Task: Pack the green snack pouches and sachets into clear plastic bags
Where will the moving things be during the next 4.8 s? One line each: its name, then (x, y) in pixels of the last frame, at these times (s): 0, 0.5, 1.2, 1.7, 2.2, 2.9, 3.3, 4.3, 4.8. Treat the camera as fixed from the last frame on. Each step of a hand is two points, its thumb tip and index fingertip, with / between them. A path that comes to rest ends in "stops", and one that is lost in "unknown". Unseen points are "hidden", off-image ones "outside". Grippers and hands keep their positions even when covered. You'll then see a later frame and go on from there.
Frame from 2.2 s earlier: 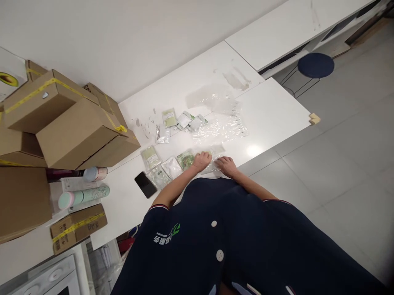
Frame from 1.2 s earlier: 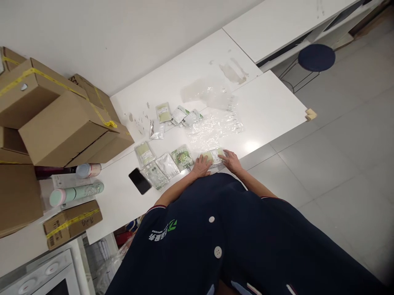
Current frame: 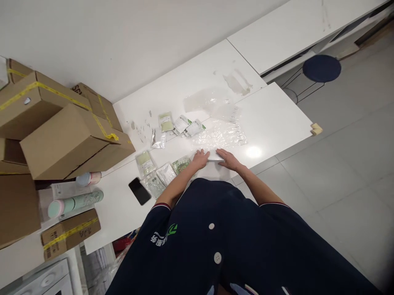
plastic-wrapped light green pouch: (214, 156) (208, 148) (207, 148) (210, 161) (209, 163) (207, 168) (208, 169) (203, 165) (203, 165)
left hand: (205, 161)/(209, 153) (198, 145)/(195, 141) (197, 148)/(193, 141) (205, 156)/(199, 154) (203, 155)/(195, 150) (201, 159)/(201, 152) (200, 162)/(199, 165) (199, 164)/(201, 159) (192, 165)/(195, 161)
right hand: (218, 163)/(215, 153) (219, 148)/(220, 152) (210, 149)/(213, 141) (212, 160)/(217, 161) (212, 162)/(214, 160) (211, 160)/(208, 155) (207, 159)/(208, 157) (218, 109)/(218, 108) (211, 101)/(210, 105)

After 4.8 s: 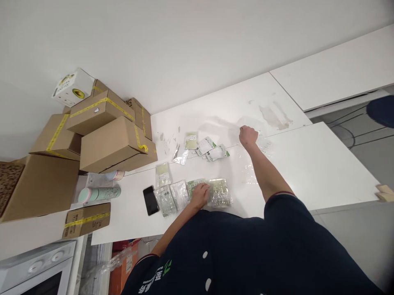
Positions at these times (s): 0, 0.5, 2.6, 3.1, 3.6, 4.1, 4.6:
white and green snack pouch: (217, 153) hidden hidden (213, 156) (241, 176) (240, 169) (240, 171)
clear plastic bag: (227, 132) (221, 161) (259, 173) (250, 175) (251, 171) (252, 165) (249, 165)
left hand: (207, 190)/(212, 186) (214, 171)/(217, 172) unknown
right hand: (242, 129)/(240, 132) (240, 168)/(240, 175) (259, 184)/(261, 184) (246, 189)/(243, 196) (249, 181)/(252, 182) (248, 173)/(251, 174) (250, 176)/(253, 179)

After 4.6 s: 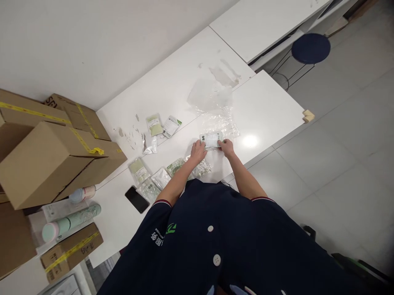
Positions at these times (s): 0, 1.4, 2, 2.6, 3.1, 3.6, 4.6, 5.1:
white and green snack pouch: (211, 140) (206, 140) (207, 140) (204, 134) (207, 130) (206, 136) (198, 187) (197, 189)
clear plastic bag: (214, 131) (207, 130) (208, 130) (205, 130) (207, 128) (206, 135) (198, 186) (197, 189)
left hand: (206, 151)/(205, 144) (200, 146)/(203, 141) (201, 143)/(203, 138) (194, 136)/(196, 127) (199, 141)/(203, 130) (205, 141)/(203, 131) (192, 170)/(188, 157) (190, 179)/(189, 173)
right hand: (218, 141)/(222, 142) (209, 134)/(209, 132) (214, 146)/(207, 137) (209, 133)/(209, 131) (211, 126)/(212, 122) unknown

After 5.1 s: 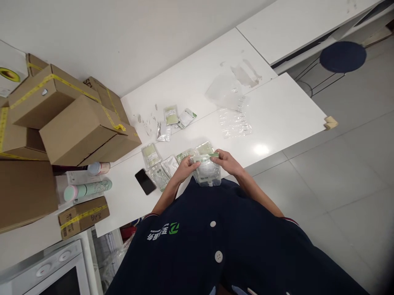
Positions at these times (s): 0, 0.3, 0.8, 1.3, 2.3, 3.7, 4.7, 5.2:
white and green snack pouch: (207, 169) (206, 163) (192, 137) (185, 138) stops
clear plastic bag: (207, 169) (206, 163) (192, 137) (185, 138) stops
clear plastic bag: (235, 120) (235, 120) (235, 120) (235, 120) (231, 115) (222, 131) (223, 119) (228, 123)
left hand: (200, 162)/(199, 159) (200, 154)/(197, 154) (181, 145)/(180, 146) (177, 148)/(177, 149) (197, 146)/(197, 146) (215, 146)/(217, 151) unknown
right hand: (210, 158)/(212, 158) (210, 156)/(210, 155) (193, 132)/(194, 133) (194, 124)/(196, 126) (247, 109)/(248, 121) (234, 126)/(233, 127) (227, 119)/(230, 115) (233, 136)/(238, 137)

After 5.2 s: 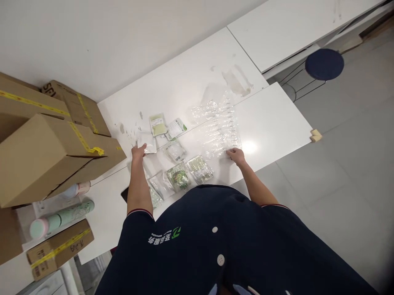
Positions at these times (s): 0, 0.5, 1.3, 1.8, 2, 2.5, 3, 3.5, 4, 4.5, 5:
silver-backed green pouch: (147, 143) (173, 144) (221, 146) (223, 147) (225, 148) (216, 140) (212, 140) (210, 137) (212, 129) (217, 138) (217, 171)
clear plastic bag: (220, 135) (219, 133) (221, 133) (222, 133) (222, 133) (218, 129) (215, 129) (211, 134) (213, 129) (218, 138) (218, 172)
right hand: (226, 151)/(231, 151) (234, 142)/(235, 143) (230, 148)/(234, 146) (231, 149)/(234, 146) (235, 150)/(240, 141) (228, 137)/(229, 131) (225, 142)/(216, 137) (221, 138)/(217, 138) (221, 136)/(222, 138) (220, 137)/(221, 138) (221, 155)/(220, 148)

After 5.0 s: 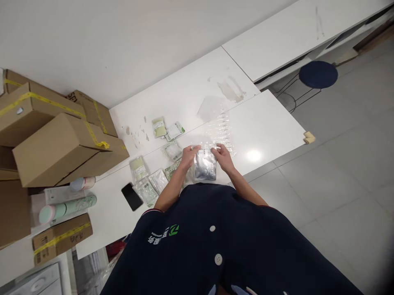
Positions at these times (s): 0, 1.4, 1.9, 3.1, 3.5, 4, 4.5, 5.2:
silver-backed green pouch: (206, 165) (174, 162) (153, 158) stops
light green pouch with silver back: (159, 127) (159, 127) (159, 127) hidden (205, 142) (219, 155) (218, 153) (219, 159)
clear plastic bag: (206, 165) (174, 162) (153, 158) stops
clear plastic bag: (220, 135) (220, 135) (220, 135) (219, 135) (219, 139) (218, 141) (217, 139) (220, 146)
left hand: (201, 145)/(201, 147) (165, 156)/(165, 159) (146, 153)/(143, 152) unknown
right hand: (211, 150)/(211, 146) (189, 157)/(190, 156) (205, 162)/(206, 162) (227, 155)/(223, 150) (225, 154)/(222, 154) (225, 158)/(228, 157) (227, 161)/(232, 156) (230, 156)/(231, 159)

